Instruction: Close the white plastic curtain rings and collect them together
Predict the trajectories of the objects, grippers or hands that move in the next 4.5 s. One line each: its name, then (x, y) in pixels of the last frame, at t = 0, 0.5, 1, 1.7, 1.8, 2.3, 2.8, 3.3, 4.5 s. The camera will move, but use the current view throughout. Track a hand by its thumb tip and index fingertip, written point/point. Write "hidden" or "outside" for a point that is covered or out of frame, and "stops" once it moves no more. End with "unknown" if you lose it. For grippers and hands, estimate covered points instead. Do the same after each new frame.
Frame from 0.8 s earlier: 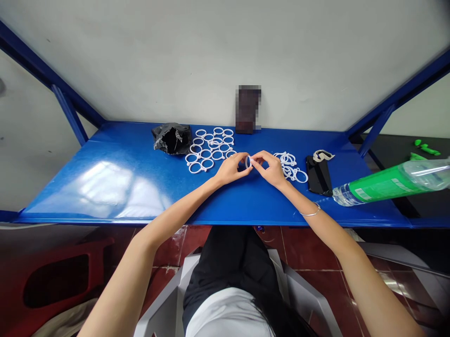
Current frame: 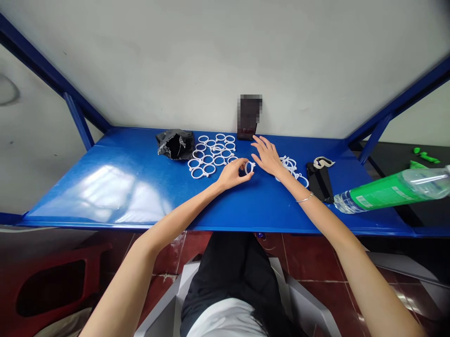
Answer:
right hand: (253, 153)/(250, 145) (257, 139)/(255, 131) (249, 165)/(243, 159) (251, 166)/(250, 166) (251, 167)/(249, 167) (252, 166)/(250, 167) (251, 166)/(250, 169) (251, 168)/(250, 171) (253, 165)/(253, 168)

